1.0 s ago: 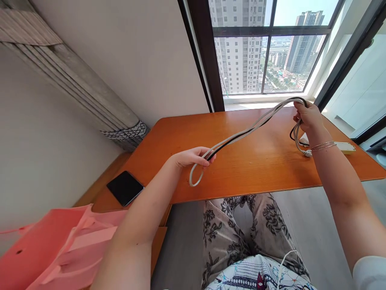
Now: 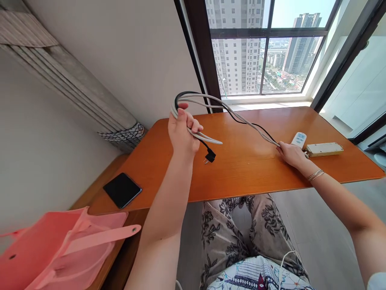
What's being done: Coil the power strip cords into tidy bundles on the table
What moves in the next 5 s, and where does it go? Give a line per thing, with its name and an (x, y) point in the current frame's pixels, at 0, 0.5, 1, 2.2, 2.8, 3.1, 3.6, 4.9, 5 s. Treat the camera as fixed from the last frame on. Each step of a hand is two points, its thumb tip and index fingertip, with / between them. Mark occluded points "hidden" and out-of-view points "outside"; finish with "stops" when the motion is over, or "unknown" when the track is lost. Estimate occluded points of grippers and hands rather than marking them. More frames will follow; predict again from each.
yellow power strip with black cord: (324, 149) (296, 151) (215, 169) (286, 144) (285, 145) (285, 147) (283, 148) (274, 155) (275, 155)
white power strip with grey cord: (299, 141) (263, 146) (242, 146) (235, 145) (234, 145) (235, 142) (243, 145) (251, 147) (255, 145)
left hand: (177, 104)/(184, 106) (251, 136)/(248, 135) (246, 157)/(247, 154) (223, 154)/(222, 153) (228, 155)/(223, 153) (236, 144)/(230, 149) (241, 142)/(244, 151) (238, 141)/(238, 134) (236, 140)/(236, 133)
right hand: (277, 147)/(279, 148) (254, 155)/(250, 153) (248, 146)/(245, 140) (241, 145)/(244, 144) (241, 142)/(242, 138) (241, 138)/(244, 139) (246, 134)/(245, 136) (238, 153)/(237, 149) (238, 154)/(240, 147)

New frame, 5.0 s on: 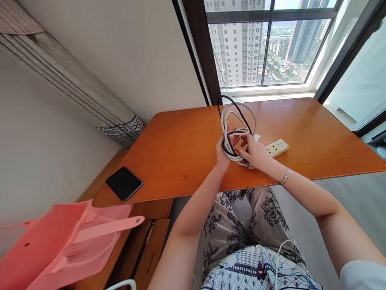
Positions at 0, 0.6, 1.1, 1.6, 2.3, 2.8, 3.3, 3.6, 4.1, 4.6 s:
yellow power strip with black cord: (276, 149) (277, 148) (265, 158) (264, 158) (264, 156) (260, 162) (259, 156) (262, 153) (265, 153) (250, 154)
white power strip with grey cord: (255, 139) (246, 156) (246, 159) (250, 156) (248, 152) (249, 150) (249, 147) (251, 144) (249, 143) (238, 143)
left hand: (235, 134)/(235, 126) (236, 133)/(240, 132) (239, 143)/(239, 129) (241, 148)/(238, 148) (233, 135)/(234, 134) (237, 136)/(240, 135) (242, 143)/(241, 130) (242, 138)/(242, 134) (235, 136)/(234, 137) (225, 128)/(221, 129)
right hand: (237, 148)/(240, 141) (245, 139)/(242, 135) (241, 136)/(247, 135) (246, 121)/(252, 134) (245, 143)/(247, 137) (253, 121)/(246, 117) (241, 104)/(243, 99) (246, 95)/(248, 92) (259, 104)/(264, 104) (267, 140)/(266, 142)

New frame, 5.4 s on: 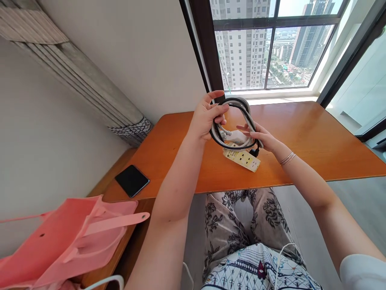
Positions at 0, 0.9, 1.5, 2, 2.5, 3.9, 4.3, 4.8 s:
yellow power strip with black cord: (242, 159) (215, 159) (218, 166) (183, 157) hidden (170, 155) stops
white power strip with grey cord: (237, 137) (237, 143) (231, 138) (193, 130) hidden (180, 135) stops
right hand: (248, 134)/(240, 124) (238, 133)/(241, 136) (241, 130)/(236, 136) (250, 137)/(251, 136) (248, 142)/(248, 140) (254, 144)/(251, 143) stops

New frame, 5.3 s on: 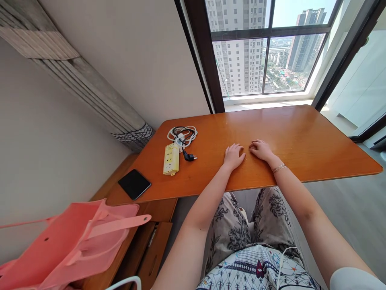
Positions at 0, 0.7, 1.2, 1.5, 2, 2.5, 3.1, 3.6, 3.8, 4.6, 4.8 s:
yellow power strip with black cord: (171, 160) (171, 160) (171, 160) (171, 160) (171, 160) (171, 160) (171, 160) (177, 162) (176, 165) (221, 152) (229, 150)
white power strip with grey cord: (180, 139) (180, 139) (180, 139) (180, 139) (180, 139) (180, 139) (180, 139) (181, 140) (180, 140) (215, 142) (237, 139)
left hand: (244, 153)/(243, 149) (244, 154)/(244, 149) (244, 154)/(244, 149) (244, 154)/(244, 149) (244, 154)/(243, 149) (243, 154)/(244, 149) (197, 141)/(187, 130) (187, 150)/(173, 143) (185, 149)/(175, 143) (224, 154)/(229, 138) (227, 157)/(237, 144)
right hand: (250, 149)/(248, 148) (250, 149)/(248, 148) (250, 150)/(249, 148) (250, 150)/(248, 148) (250, 150)/(248, 148) (249, 150)/(248, 148) (249, 150)/(248, 147) (250, 149)/(248, 148) (249, 149)/(248, 148) (252, 140)/(251, 137) (252, 142)/(254, 133)

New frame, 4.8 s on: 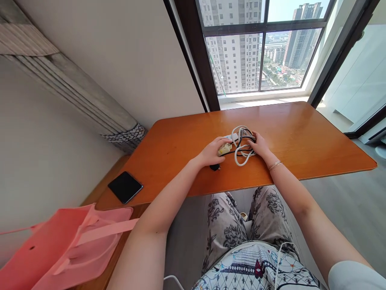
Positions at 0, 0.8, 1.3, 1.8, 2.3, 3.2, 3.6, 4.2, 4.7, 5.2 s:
yellow power strip with black cord: (223, 150) (199, 156) (206, 154) (199, 157) (204, 155) (205, 155) (205, 156) (204, 156) (218, 152) (215, 152)
white power strip with grey cord: (230, 139) (227, 139) (227, 140) (229, 140) (241, 139) (221, 140) (222, 140) (241, 137) (232, 137) (229, 139)
left hand: (222, 157)/(232, 143) (229, 161)/(231, 145) (224, 162)/(231, 149) (229, 146)/(230, 142) (218, 122)/(218, 123) (235, 127)/(237, 127) (247, 147)/(246, 136) (238, 144)/(245, 136) (235, 124)/(231, 120) (221, 128)/(222, 124)
right hand: (247, 141)/(250, 132) (251, 141)/(251, 133) (250, 138)/(253, 129) (250, 137)/(251, 132) (242, 141)/(245, 134) (239, 145)/(239, 132) (248, 138)/(248, 127) (251, 132)/(249, 126) (250, 135)/(255, 123) (274, 126)/(274, 126)

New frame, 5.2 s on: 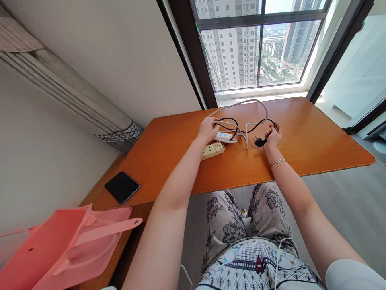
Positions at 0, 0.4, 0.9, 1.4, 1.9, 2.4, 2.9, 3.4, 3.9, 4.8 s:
yellow power strip with black cord: (212, 150) (213, 151) (205, 151) (201, 153) (202, 153) (199, 154) (200, 153) (198, 153) stops
white power strip with grey cord: (225, 137) (225, 137) (219, 135) (214, 134) (216, 135) (229, 139) (215, 135) (225, 139) (217, 134) (225, 140)
left hand: (218, 126)/(220, 122) (218, 129)/(220, 125) (246, 144)/(245, 129) (237, 132)/(239, 125) (244, 137)/(242, 139) (230, 120)/(229, 123) (244, 143)/(244, 143) (227, 137)/(232, 130) (242, 144)/(242, 146) (227, 115)/(222, 118)
right hand: (272, 123)/(272, 123) (270, 129)/(273, 126) (264, 127)/(264, 122) (250, 131)/(248, 127) (249, 130)/(250, 133) (250, 128)/(253, 132) (258, 122)/(258, 125) (261, 122)/(260, 123) (256, 125)/(253, 126) (251, 133)/(253, 128)

